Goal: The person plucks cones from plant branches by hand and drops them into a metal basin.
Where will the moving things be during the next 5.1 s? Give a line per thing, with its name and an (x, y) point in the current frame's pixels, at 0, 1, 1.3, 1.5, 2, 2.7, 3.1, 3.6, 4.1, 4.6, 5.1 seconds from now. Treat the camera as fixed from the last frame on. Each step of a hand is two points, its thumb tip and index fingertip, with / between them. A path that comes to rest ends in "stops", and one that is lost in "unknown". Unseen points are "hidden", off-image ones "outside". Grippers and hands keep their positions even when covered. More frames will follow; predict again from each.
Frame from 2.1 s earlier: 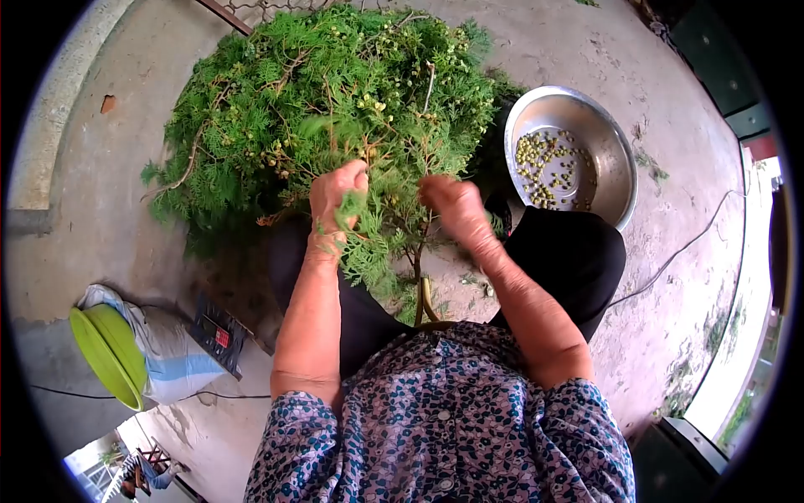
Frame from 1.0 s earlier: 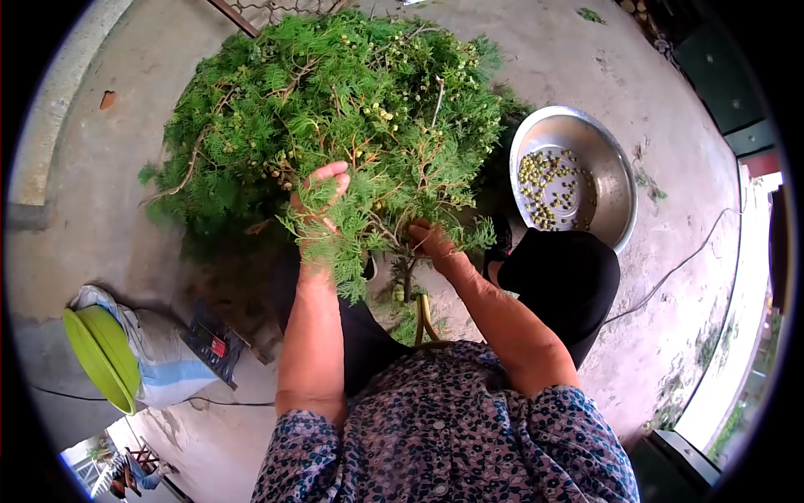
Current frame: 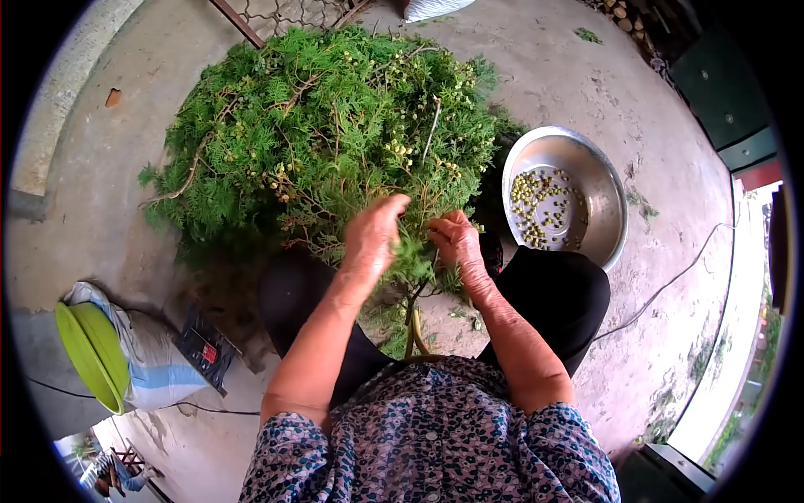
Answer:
leafy cypress branch with cones: (404, 220) (414, 223) (413, 225) (418, 230) (419, 244) (413, 238) (435, 233) (448, 242) (458, 231) (454, 239) (443, 246)
left hand: (399, 213)/(401, 208) (426, 236)/(428, 236) (427, 247)/(428, 245) (421, 252)/(423, 250) (395, 233)/(405, 243) (386, 229)/(395, 237) (409, 236)/(419, 236) (434, 285)/(431, 274) (438, 270)/(447, 249) (433, 256)/(455, 227) (435, 242)/(438, 232)
right hand: (432, 237)/(430, 225) (451, 217)/(441, 216) (440, 228)/(431, 226) (455, 225)/(445, 223) (451, 264)/(438, 258) (404, 278)/(411, 266) (438, 267)/(450, 269) (477, 251)/(478, 255) (493, 242)/(485, 249) (465, 268)/(474, 267) (479, 237)/(464, 234)

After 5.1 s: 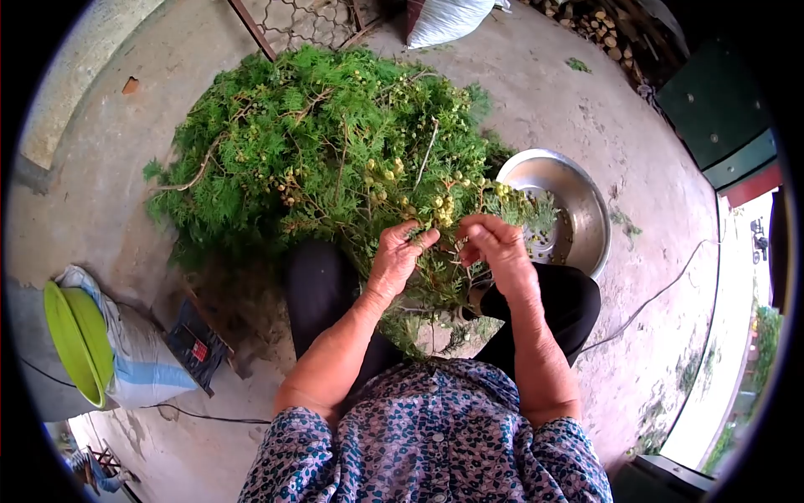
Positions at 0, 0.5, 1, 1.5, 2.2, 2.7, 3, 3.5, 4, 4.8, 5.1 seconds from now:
leafy cypress branch with cones: (442, 236) (441, 234) (422, 225) (427, 229) (426, 237) (432, 237) stops
left hand: (436, 232)/(438, 225) (424, 224)/(426, 219) (400, 209)/(405, 209) (411, 219)/(417, 221) (414, 225)/(418, 225) (417, 230)/(424, 238) (409, 230)/(416, 240) (418, 234)/(424, 239) (429, 239)/(431, 240) (433, 241)/(431, 241) (434, 247)/(434, 246)
right hand: (474, 227)/(461, 227) (447, 254)/(443, 240) (445, 272)/(441, 261) (457, 234)/(461, 224) (433, 238)/(429, 239) (441, 229)/(433, 237) (441, 234)/(432, 238) (435, 234)/(431, 239) (439, 231)/(435, 231) (446, 228)/(440, 235) (452, 230)/(444, 232)

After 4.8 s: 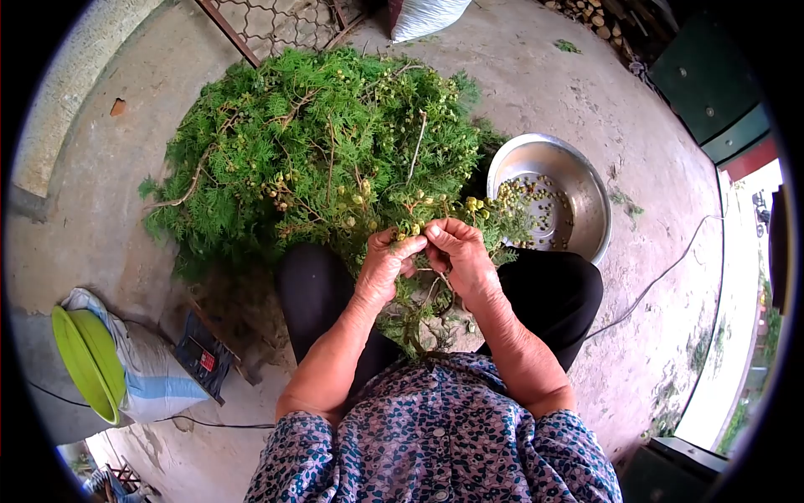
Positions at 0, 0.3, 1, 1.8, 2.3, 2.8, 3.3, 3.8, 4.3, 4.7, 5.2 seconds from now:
left hand: (422, 237)/(420, 237) (423, 244)/(423, 242) (419, 237)/(417, 240) (439, 253)/(433, 258) (427, 237)/(427, 245) (425, 233)/(430, 237) (418, 237)/(429, 236) (418, 254)/(429, 242) (433, 249)/(433, 237) (438, 250)/(426, 202) (419, 254)/(426, 210)
right hand: (434, 223)/(429, 231) (441, 225)/(433, 228) (440, 225)/(434, 236) (454, 226)/(449, 236) (581, 210)/(569, 210) (443, 263)/(438, 254) (407, 256)/(421, 234) (430, 248)/(426, 237) (540, 205)/(529, 200) (451, 240)/(446, 230) (426, 253)/(425, 241)

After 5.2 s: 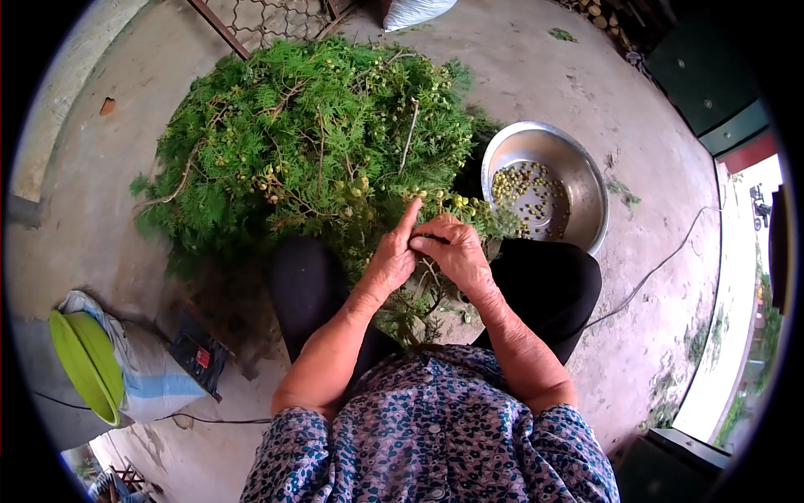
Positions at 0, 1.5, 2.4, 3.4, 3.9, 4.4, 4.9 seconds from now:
leafy cypress branch with cones: (415, 233) (419, 236) (417, 246) (421, 243) (391, 145) (355, 93) (350, 108)
left hand: (411, 246)/(417, 200) (396, 217)/(399, 218) (412, 229)/(416, 231) (417, 228)/(416, 226) (397, 107)/(402, 106) (356, 82)/(355, 75) (348, 99)/(348, 105)
right hand: (417, 245)/(416, 232) (443, 245)/(441, 261) (418, 231)/(418, 233) (435, 214)/(431, 220) (422, 89)/(413, 89) (371, 61)/(367, 68) (359, 83)/(357, 93)

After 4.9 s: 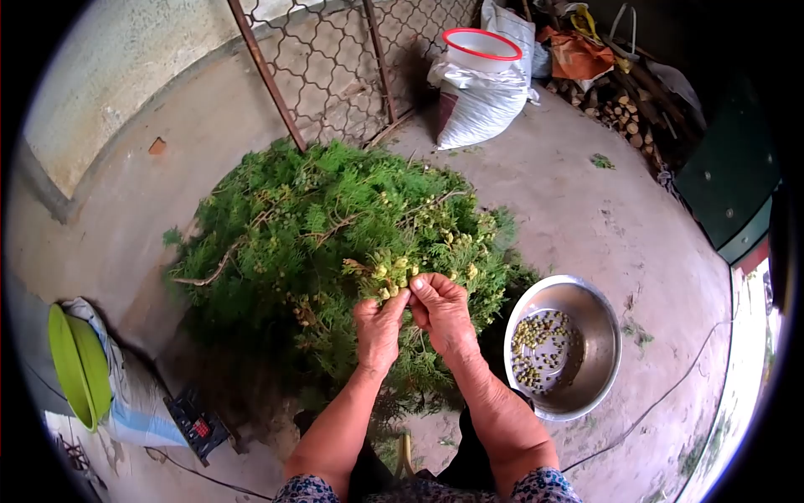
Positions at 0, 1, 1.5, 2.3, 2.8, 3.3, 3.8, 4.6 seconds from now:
leafy cypress branch with cones: (404, 302) (369, 363) (342, 378) (311, 383) (303, 380) (286, 387) (266, 408) (291, 364)
left hand: (403, 290)/(403, 299) (360, 370)/(358, 372) (356, 389)/(358, 377) (312, 410)/(310, 397) (343, 402)/(326, 377) (311, 413)/(299, 389) (292, 452)/(304, 457) (299, 362)/(301, 341)
right hand: (418, 278)/(413, 286) (369, 351)/(367, 344) (379, 364)/(376, 362) (349, 364)/(344, 360) (311, 404)/(315, 381) (302, 415)/(317, 399) (303, 419)/(316, 404) (313, 338)/(317, 334)

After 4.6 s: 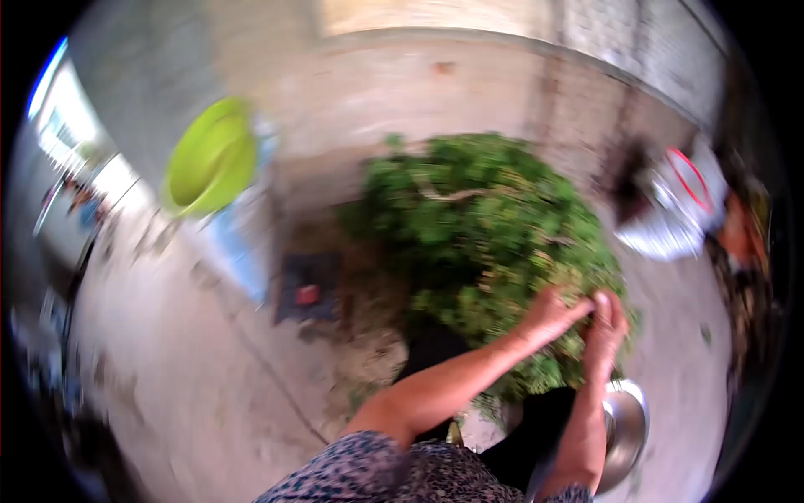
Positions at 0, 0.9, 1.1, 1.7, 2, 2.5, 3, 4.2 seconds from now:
leafy cypress branch with cones: (565, 302) (604, 322) (605, 322) (607, 319) (608, 319) (605, 318) (607, 318) (600, 319)
left hand: (591, 302)/(589, 292) (613, 317)/(607, 317) (615, 317)/(608, 318) (614, 313)/(609, 314) (614, 312)/(609, 313) (611, 307)/(605, 310) (615, 316)/(612, 316) (610, 303)/(606, 295)
right hand: (600, 295)/(594, 295) (627, 315)/(617, 319) (628, 314)/(617, 318) (629, 312)/(620, 316) (630, 312)/(619, 316) (616, 310)/(611, 309) (630, 312)/(624, 310) (609, 314)/(608, 312)

